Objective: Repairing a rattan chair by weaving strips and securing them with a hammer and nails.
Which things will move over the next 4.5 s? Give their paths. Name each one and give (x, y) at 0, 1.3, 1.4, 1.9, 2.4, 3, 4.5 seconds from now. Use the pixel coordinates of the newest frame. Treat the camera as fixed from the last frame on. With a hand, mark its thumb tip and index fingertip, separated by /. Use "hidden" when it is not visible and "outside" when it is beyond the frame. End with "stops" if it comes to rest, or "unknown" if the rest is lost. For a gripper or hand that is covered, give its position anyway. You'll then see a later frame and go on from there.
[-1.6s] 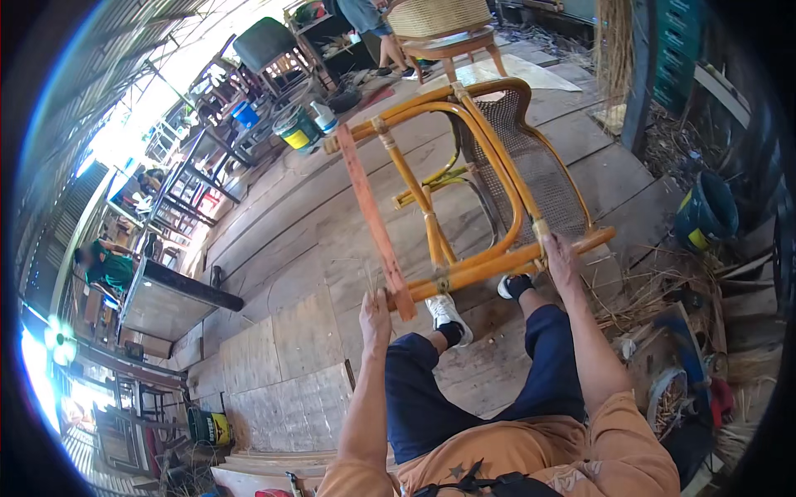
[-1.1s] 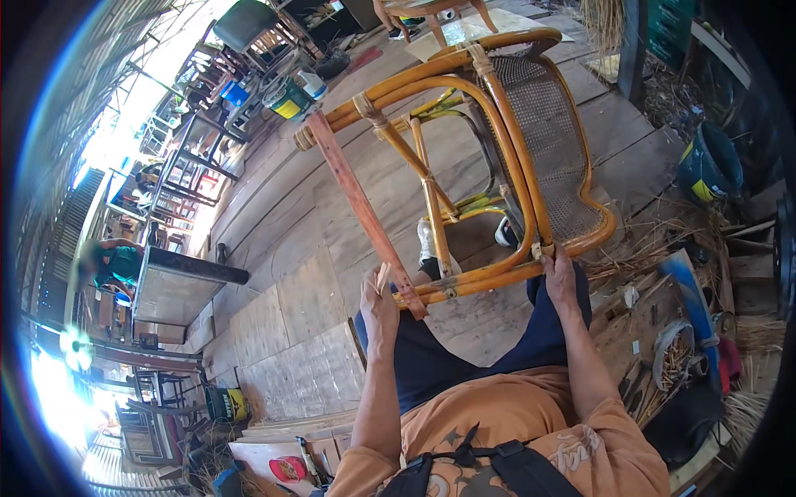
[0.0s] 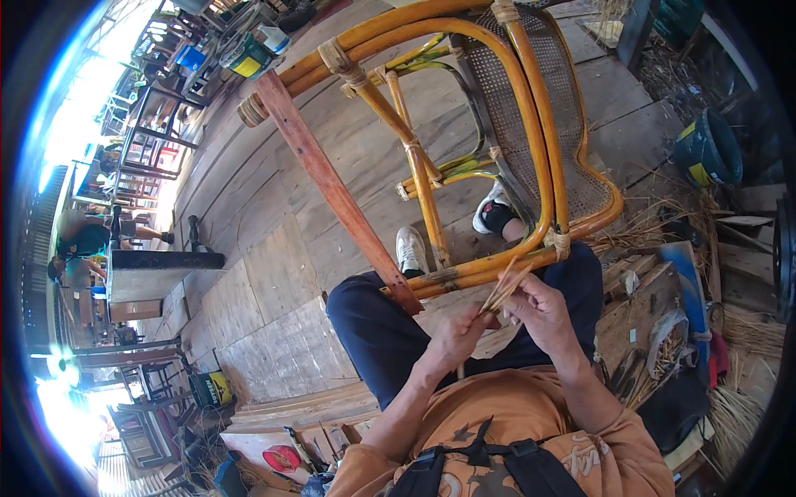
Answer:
small bunch of rattan strips: (491, 302) (508, 311) (517, 306) (514, 285) (584, 318) hidden (579, 288)
left hand: (483, 313)/(488, 314) (533, 293)/(531, 305) (535, 295)/(530, 306) (537, 283)/(538, 281) (594, 328)/(584, 325) (594, 363)/(602, 352) (581, 306)/(575, 304)
right hand: (511, 296)/(506, 282) (528, 274)/(523, 274) (539, 271)/(533, 273) (630, 338)/(633, 334) (618, 338)/(624, 335) (610, 367)/(615, 356) (608, 393)/(620, 388)

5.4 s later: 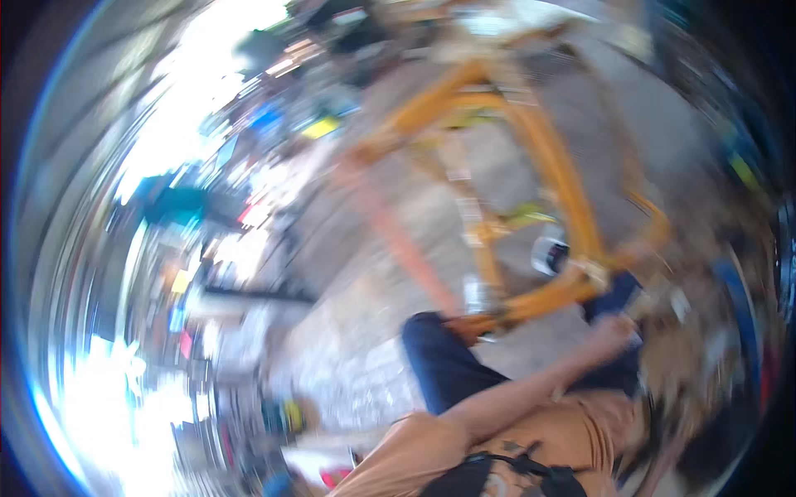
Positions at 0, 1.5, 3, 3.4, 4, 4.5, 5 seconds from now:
small bunch of rattan strips: (634, 311) (595, 325) (593, 326) (593, 327) (598, 328) (594, 331) (599, 326)
left hand: (630, 334)/(626, 336) (615, 326)/(612, 334) stops
right hand: (676, 413)/(688, 406) (626, 381)/(628, 368) (612, 387)/(619, 376) (612, 383)/(620, 382) (622, 391)/(625, 388) (623, 393)/(625, 386) (622, 387)/(626, 375)

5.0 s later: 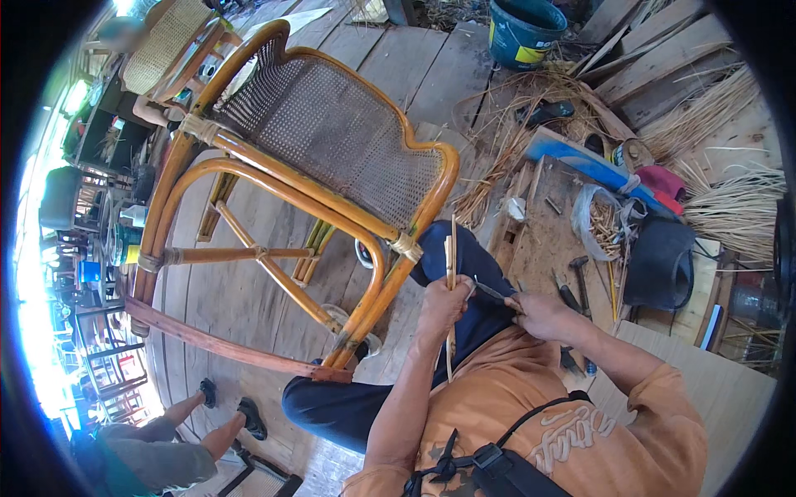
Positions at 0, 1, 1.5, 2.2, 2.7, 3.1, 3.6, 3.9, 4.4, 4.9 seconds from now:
small knife: (502, 297) (500, 300) (505, 294) (508, 304) (518, 303) (509, 299) stops
right hand: (516, 320)/(513, 307) (500, 325)/(509, 322) (512, 316)/(518, 308) (526, 322)/(527, 313) (539, 320)/(535, 312) (520, 320)/(524, 309) (513, 317)/(515, 304) (511, 316)/(514, 304) (504, 324)/(513, 314) (518, 318)/(521, 308)

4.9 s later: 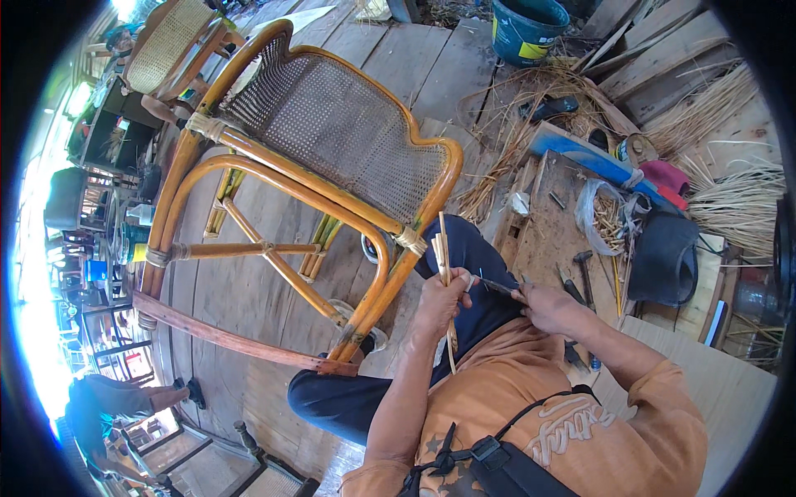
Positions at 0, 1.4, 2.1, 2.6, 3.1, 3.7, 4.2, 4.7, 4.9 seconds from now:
small bunch of rattan strips: (444, 283) (449, 281) (444, 282) (487, 269) (544, 253) (499, 275) (423, 274) (351, 327) (405, 316)
small pale green strip of nails: (469, 282) (471, 282) (470, 286) (503, 287) hidden hidden hidden hidden hidden
small knife: (509, 291) (506, 288) (503, 286) (563, 267) (595, 258) (563, 265) (539, 270) (582, 268) (571, 274)
left hand: (466, 275)/(469, 279) (470, 274)/(473, 280) (468, 275)/(469, 280) (502, 277)/(500, 283) (549, 265)/(542, 275) (524, 259)/(523, 256) (453, 267)/(451, 264) (330, 300)/(328, 298) (403, 284)/(408, 286)
right hand: (523, 309)/(525, 300) (514, 306)/(517, 295) (513, 305)/(519, 297) (564, 290)/(570, 282) (591, 285)/(593, 279) (553, 290)/(551, 276) (549, 301)/(551, 290) (587, 284)/(597, 261) (504, 289)/(500, 269)

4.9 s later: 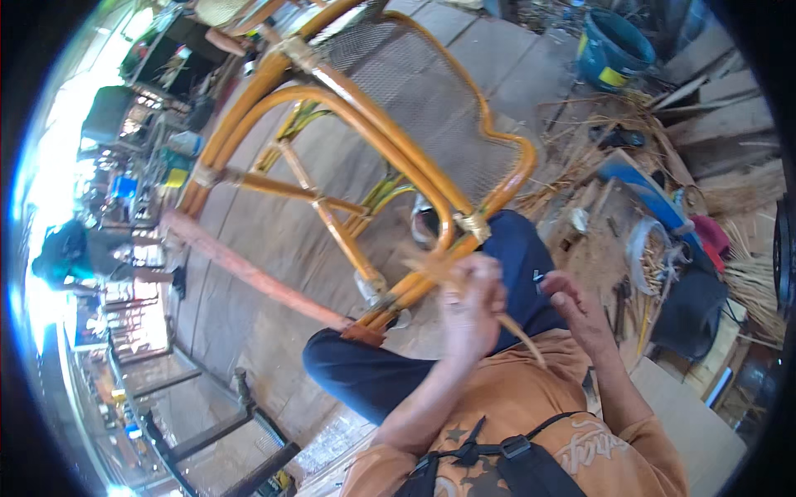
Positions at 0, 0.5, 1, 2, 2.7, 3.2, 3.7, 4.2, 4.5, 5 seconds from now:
small bunch of rattan strips: (473, 296) (472, 294) (621, 281) hidden hidden hidden hidden hidden hidden hidden
single rattan strip: hidden hidden hidden hidden hidden (456, 313) (453, 344) (454, 348) (453, 343) (447, 309)
left hand: (481, 264)/(484, 266) (391, 265)/(399, 261) (361, 287)/(363, 287) (384, 291)/(390, 294) (402, 269)/(411, 267) (376, 261)/(385, 264) (362, 261)/(372, 265) (373, 259)/(373, 255) (373, 258)/(377, 255) (346, 259)/(354, 256)
right hand: (559, 297)/(558, 277) (539, 320)/(538, 309) (624, 297)/(624, 292) (623, 297)/(624, 290) (556, 259)/(548, 258) (454, 310)/(453, 316) (427, 303)/(424, 307) (415, 302)/(412, 310) (421, 305)/(423, 313) (426, 290)/(429, 295)

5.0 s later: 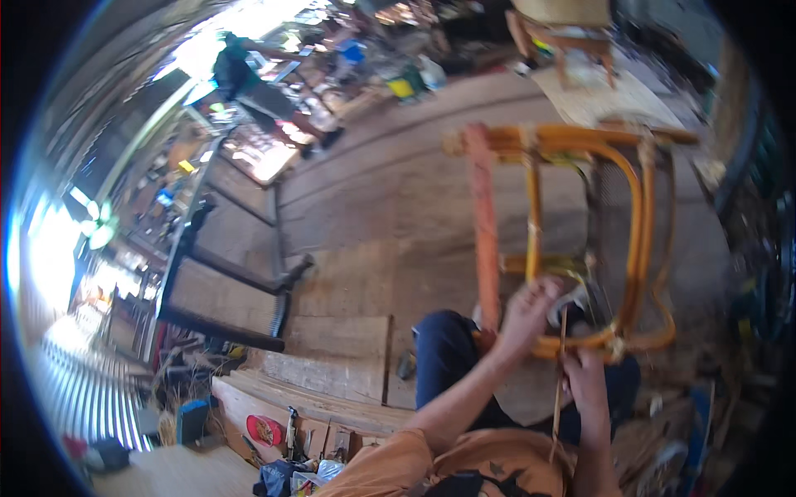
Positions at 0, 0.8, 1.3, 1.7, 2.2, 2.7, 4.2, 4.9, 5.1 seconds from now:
single rattan strip: (560, 379) (520, 387) (519, 385) (539, 357) (576, 343) (565, 372) (586, 405) (507, 382) (512, 381)
left hand: (548, 289)/(552, 292) (507, 335)/(509, 335) (515, 327)/(516, 328) (510, 350)/(513, 352) (522, 373)/(522, 373) (509, 338)/(512, 335) (564, 415)/(567, 412) (515, 367)/(516, 368) (519, 364)/(520, 365)
right hand: (560, 355)/(557, 360) (520, 357)/(523, 353) (520, 355)/(519, 350) (547, 340)/(558, 328) (583, 344)/(594, 338) (560, 372)/(560, 366) (600, 408)/(597, 407) (527, 325)/(532, 320) (524, 326)/(529, 323)

